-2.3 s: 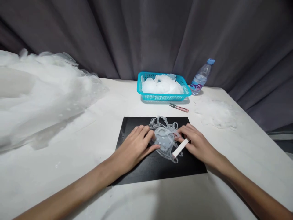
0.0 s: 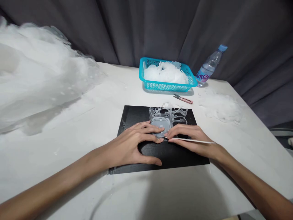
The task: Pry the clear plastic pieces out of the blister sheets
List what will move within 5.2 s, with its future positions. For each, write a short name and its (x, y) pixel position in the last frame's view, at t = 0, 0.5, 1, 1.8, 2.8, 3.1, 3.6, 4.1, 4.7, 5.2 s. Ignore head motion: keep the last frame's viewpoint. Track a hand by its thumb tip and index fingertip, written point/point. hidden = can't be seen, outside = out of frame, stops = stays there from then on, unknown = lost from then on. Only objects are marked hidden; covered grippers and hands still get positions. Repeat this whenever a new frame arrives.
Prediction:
white-handled craft knife: (190, 141) (188, 142) (196, 141) (183, 150) (227, 108) (204, 147) (193, 152) (185, 147) (196, 120) (181, 130)
clear plastic piece: (161, 126) (161, 126) (161, 126) (159, 127) (195, 101) (171, 117) (156, 144) (162, 149) (162, 137) (161, 134)
left hand: (160, 165)/(164, 141) (160, 163)/(166, 141) (159, 160)/(163, 141) (158, 151)/(163, 143) (154, 128)/(151, 138) (151, 117)/(146, 136) (165, 139)/(160, 133) (168, 145)/(163, 145) (159, 135)/(161, 138) (158, 126)/(156, 129)
right hand: (171, 141)/(168, 142) (171, 143)/(164, 143) (180, 141)/(172, 142) (168, 142)/(162, 135) (209, 97)/(203, 107) (181, 132)/(171, 125) (177, 131)/(167, 131) (167, 138)/(170, 145) (190, 116)/(190, 119) (176, 121)/(175, 115)

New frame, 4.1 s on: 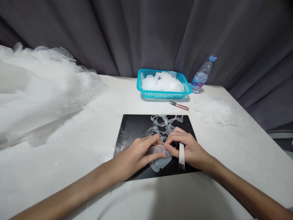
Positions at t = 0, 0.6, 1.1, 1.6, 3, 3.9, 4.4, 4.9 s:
white-handled craft knife: (182, 155) (192, 126) (179, 137) (225, 108) (186, 152) (185, 157) (180, 155) (182, 154)
stringy clear plastic scrap frame: (165, 127) (170, 124) (168, 122) (228, 107) hidden hidden hidden hidden
clear plastic piece: (159, 157) (158, 145) (158, 142) (157, 141) (158, 142) (158, 143) (158, 141) (158, 138)
left hand: (165, 152)/(161, 153) (156, 144)/(158, 146) (155, 134)/(154, 137) (153, 132)/(153, 136) (159, 148)/(156, 131) (157, 141)/(159, 141) (156, 139)/(152, 137) (157, 139)/(153, 136)
right hand: (164, 145)/(167, 152) (187, 123)/(187, 126) (173, 128)/(173, 122) (225, 106)/(233, 98) (170, 138)/(169, 138) (169, 141)/(164, 139) (168, 139)/(166, 140) (169, 136)/(166, 137)

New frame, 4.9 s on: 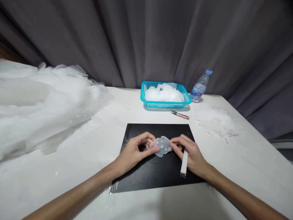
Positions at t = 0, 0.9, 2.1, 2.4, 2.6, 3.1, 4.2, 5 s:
white-handled craft knife: (185, 163) (181, 162) (181, 168) (180, 171) (178, 172) (179, 169) (187, 164) (187, 165)
clear plastic piece: (161, 146) (159, 146) (162, 152) (163, 153) (162, 157) (161, 159) (163, 149) (162, 146)
left hand: (161, 148)/(156, 144) (157, 144)/(157, 144) (162, 149)/(162, 152) (161, 149)/(163, 153) (162, 150)/(162, 155) (163, 151)/(163, 156) (162, 152)/(158, 154) (160, 148)/(160, 149)
right hand: (172, 145)/(168, 145) (170, 147)/(169, 148) (169, 149)/(167, 148) (169, 149)/(169, 151) (168, 151)/(168, 153) (167, 154)/(167, 154) (173, 147)/(169, 147) (173, 146)/(169, 146)

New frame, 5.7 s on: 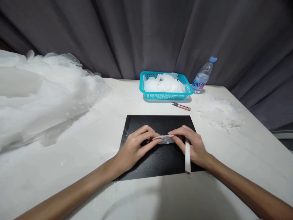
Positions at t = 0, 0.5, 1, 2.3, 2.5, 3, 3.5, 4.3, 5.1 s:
white-handled craft knife: (188, 156) (187, 154) (185, 157) (186, 154) (185, 158) (187, 157) (183, 158) (185, 127) (173, 132)
clear plastic piece: (164, 139) (166, 140) (166, 139) (162, 139) (160, 141) (163, 142) (162, 142) (169, 120) hidden
left hand: (159, 141)/(162, 139) (160, 143)/(162, 141) (159, 142)/(161, 142) (157, 142)/(158, 141) (157, 144)/(161, 141) (160, 145)/(161, 142) (158, 141)/(166, 138) (142, 119)/(143, 124) (74, 103)/(75, 102)
right hand: (174, 137)/(170, 136) (173, 137)/(171, 136) (172, 140)/(168, 134) (172, 138)/(171, 133) (169, 143)/(165, 132) (174, 139)/(172, 139) (172, 139)/(165, 137) (175, 112)/(175, 115) (173, 120)/(173, 123)

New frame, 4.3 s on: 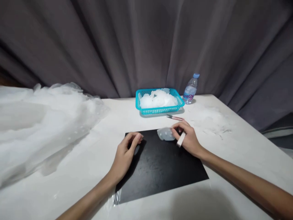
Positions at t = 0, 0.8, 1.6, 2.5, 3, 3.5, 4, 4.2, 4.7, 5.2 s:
white-handled craft knife: (181, 139) (171, 145) (170, 159) (191, 165) (176, 181) (178, 195) (188, 170) (182, 169) (195, 156) (188, 139)
clear plastic blister sheet: hidden hidden (136, 159) (162, 161) (150, 169) (146, 168) (155, 166) (155, 166) (161, 165) (161, 165)
left hand: (141, 137)/(143, 141) (79, 129)/(79, 127) (157, 164)/(156, 155) (171, 172)/(170, 148) (147, 149)/(142, 129) (138, 136)/(134, 129) (160, 172)/(159, 150) (162, 186)/(160, 151) (161, 176)/(166, 153) (166, 153)/(166, 143)
right hand: (171, 126)/(171, 129) (170, 133)/(170, 137) (160, 151)/(159, 148) (167, 148)/(160, 132) (164, 176)/(167, 162) (163, 182)/(165, 181) (170, 171)/(176, 168) (171, 172)/(168, 159) (177, 150)/(174, 163) (172, 142)/(171, 144)

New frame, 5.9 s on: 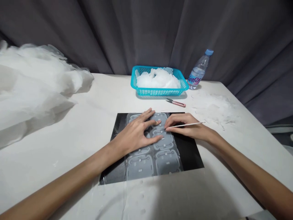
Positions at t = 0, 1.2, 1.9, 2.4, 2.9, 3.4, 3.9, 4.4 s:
white-handled craft knife: (185, 125) (186, 129) (184, 132) (189, 128) (187, 128) (183, 136) (182, 126) (187, 104)
clear plastic piece: (159, 120) (159, 120) (159, 120) (159, 120) (159, 120) (159, 120) (157, 120) (162, 107)
left hand: (163, 138)/(160, 122) (162, 138)/(160, 122) (163, 137)/(159, 122) (163, 137)/(160, 121) (164, 137)/(160, 122) (162, 137)/(160, 122) (163, 139)/(153, 108) (162, 139)/(153, 108)
right hand: (167, 130)/(166, 131) (172, 131)/(169, 132) (170, 132)/(167, 133) (174, 129)/(171, 130) (173, 130)/(170, 131) (170, 133)/(162, 131) (166, 124)/(163, 127) (171, 100)/(175, 112)

